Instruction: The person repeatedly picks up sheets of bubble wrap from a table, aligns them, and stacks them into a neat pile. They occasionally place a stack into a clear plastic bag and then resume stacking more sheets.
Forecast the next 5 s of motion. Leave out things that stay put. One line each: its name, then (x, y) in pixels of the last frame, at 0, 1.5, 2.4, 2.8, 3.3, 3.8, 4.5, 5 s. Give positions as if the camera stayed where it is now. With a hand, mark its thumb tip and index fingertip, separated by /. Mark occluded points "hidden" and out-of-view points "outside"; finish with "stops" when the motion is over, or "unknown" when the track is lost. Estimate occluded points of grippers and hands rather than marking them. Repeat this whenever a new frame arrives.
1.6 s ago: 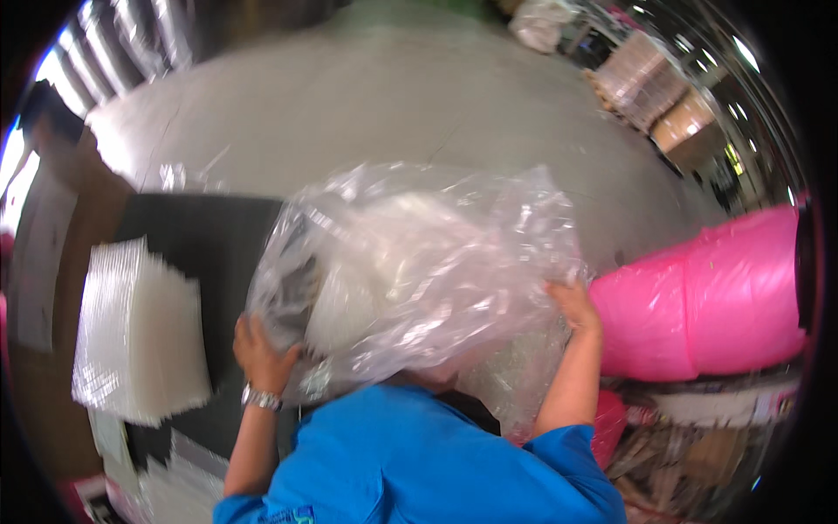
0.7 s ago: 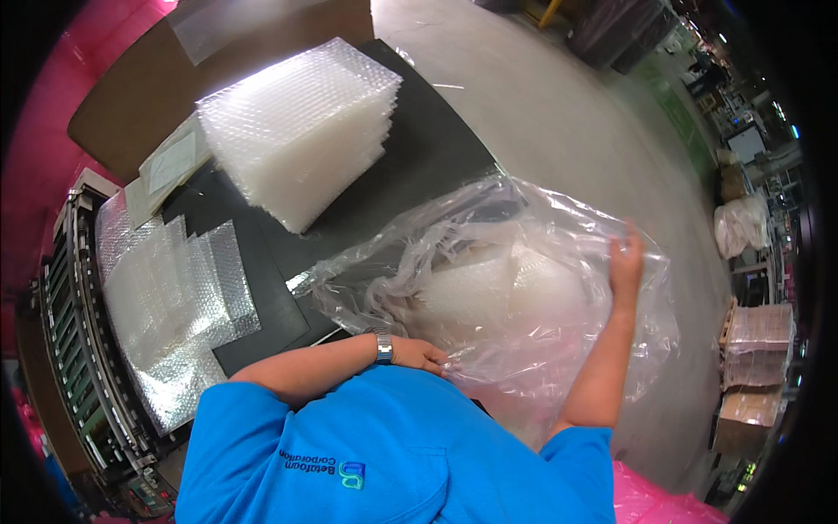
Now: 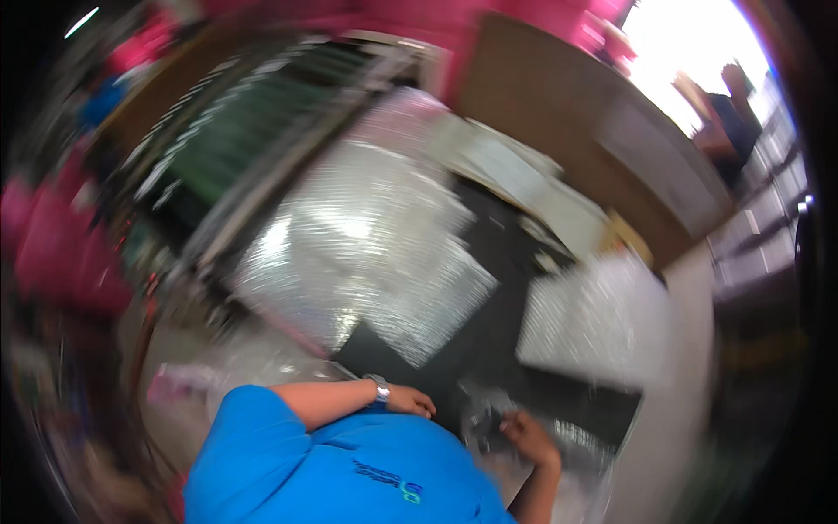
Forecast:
large clear plastic bag: (537, 465) (521, 416) (521, 416) (521, 416) (511, 519) (509, 516) (489, 504) (484, 504)
left hand: (428, 418)/(433, 413) (343, 374)/(339, 378) (335, 348)/(328, 350) (356, 352)/(349, 350) (377, 417)/(388, 409) (413, 481)/(448, 489) (382, 463)/(405, 459) (374, 463)/(388, 462)
right hand: (501, 429)/(506, 419) (432, 411)/(450, 385) (425, 424)/(434, 403) (414, 408)/(425, 386) (508, 439)/(530, 430) (420, 523)/(433, 508) (452, 510)/(485, 508) (502, 520)/outside

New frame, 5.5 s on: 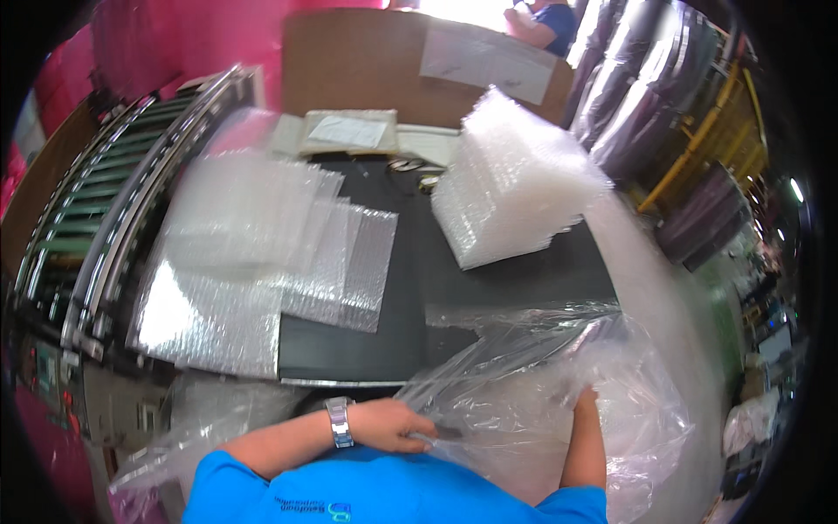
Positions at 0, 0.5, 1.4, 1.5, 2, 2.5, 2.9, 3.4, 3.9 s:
large clear plastic bag: (550, 403) (541, 406) (565, 418) stops
bundle of bubble wrap sheets: (242, 212) (242, 212) (295, 244) (304, 253) (343, 293) (346, 297) (346, 291) (319, 237) (380, 278)
fanned loose bubble wrap sheets: (347, 265) (347, 265) (386, 280) (399, 284) (449, 285) stops
left hand: (424, 449)/(429, 441) (377, 403)/(384, 378) (278, 284)/(291, 263) (292, 303)/(306, 282) (306, 312)/(279, 286) (306, 305)/(280, 287) (303, 300)/(305, 285) (272, 332)/(268, 286) (318, 370)/(319, 324)
right hand: (560, 394)/(571, 385) (621, 374)/(622, 372) (387, 305)/(393, 286) (395, 297)/(404, 280) (395, 288)/(420, 274) (382, 312)/(424, 274) (361, 308)/(401, 255) (383, 351)/(431, 261) (430, 377)/(442, 304)

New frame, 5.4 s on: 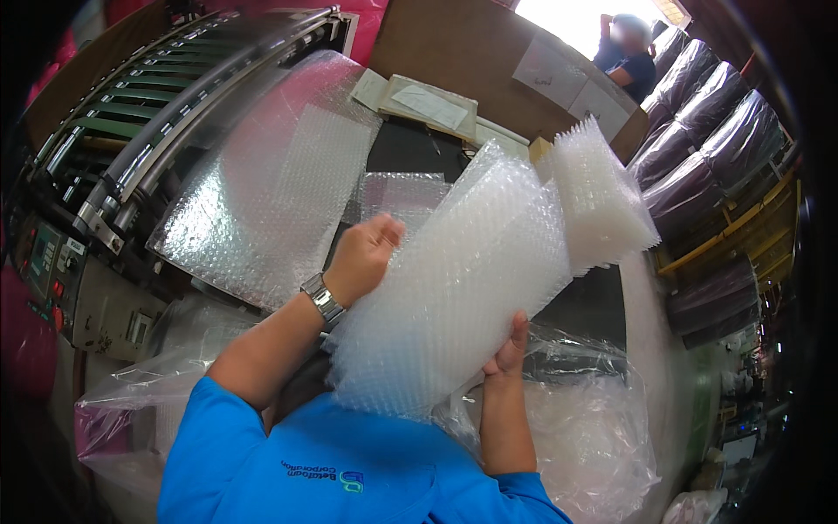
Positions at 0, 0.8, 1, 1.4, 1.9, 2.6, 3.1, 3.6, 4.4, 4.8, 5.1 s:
large clear plastic bag: (570, 430) (570, 430) (570, 430) (570, 430) (570, 430) (570, 430) (541, 438) (547, 438) (550, 436) (537, 448) (547, 445)
bundle of bubble wrap sheets: (452, 288) (407, 251) (397, 254) (408, 250) (369, 243) (520, 260) (650, 416) (575, 513) (539, 481) (530, 463) (531, 465)
left hand: (399, 227)/(393, 244) (350, 257)/(392, 264) (347, 253)/(388, 264) (337, 260)/(381, 260) (302, 270)/(345, 258) (421, 318)/(405, 254) (453, 472)/(483, 447) (464, 513)/(481, 519) (497, 498)/(506, 492) (468, 414)/(488, 403) (537, 320)/(545, 316)
right hand: (523, 316)/(489, 289) (558, 295)/(501, 241) (553, 289)/(499, 238) (505, 289)/(482, 265) (536, 271)/(518, 282) (569, 361)/(586, 288) (640, 455)/(640, 436) outside/(593, 521) (552, 513)/(563, 504) (545, 490)/(566, 466) (551, 496)/(572, 473)

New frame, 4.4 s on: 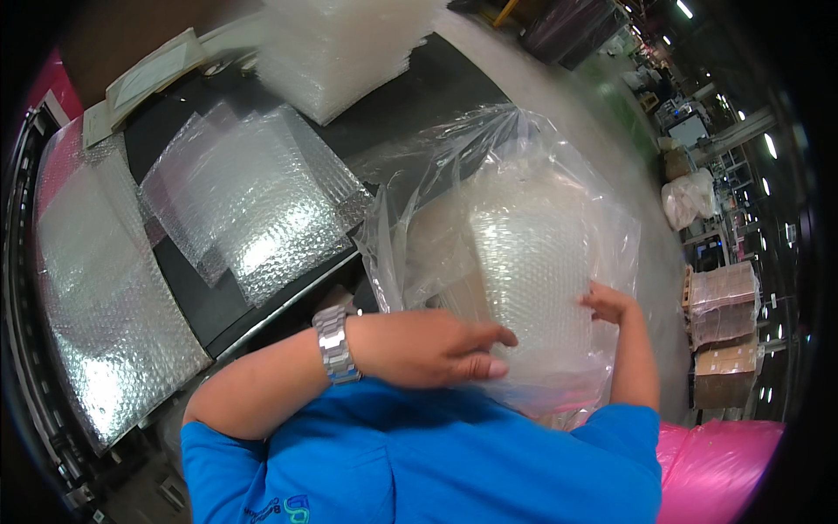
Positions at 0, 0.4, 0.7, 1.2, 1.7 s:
large clear plastic bag: (498, 249) (510, 249) (531, 238) (553, 221) (551, 214)
bundle of bubble wrap sheets: (534, 275) (510, 270) (514, 268) (488, 273) (492, 268)
left hand: (497, 370)/(505, 342) (411, 279)/(420, 252) (381, 146)/(387, 135) (402, 147)/(403, 140) (412, 171)/(417, 158)
right hand: (573, 298)/(575, 277) (547, 286)/(546, 245) (558, 283)/(558, 245) (527, 288)/(521, 248) (530, 288)/(525, 245)

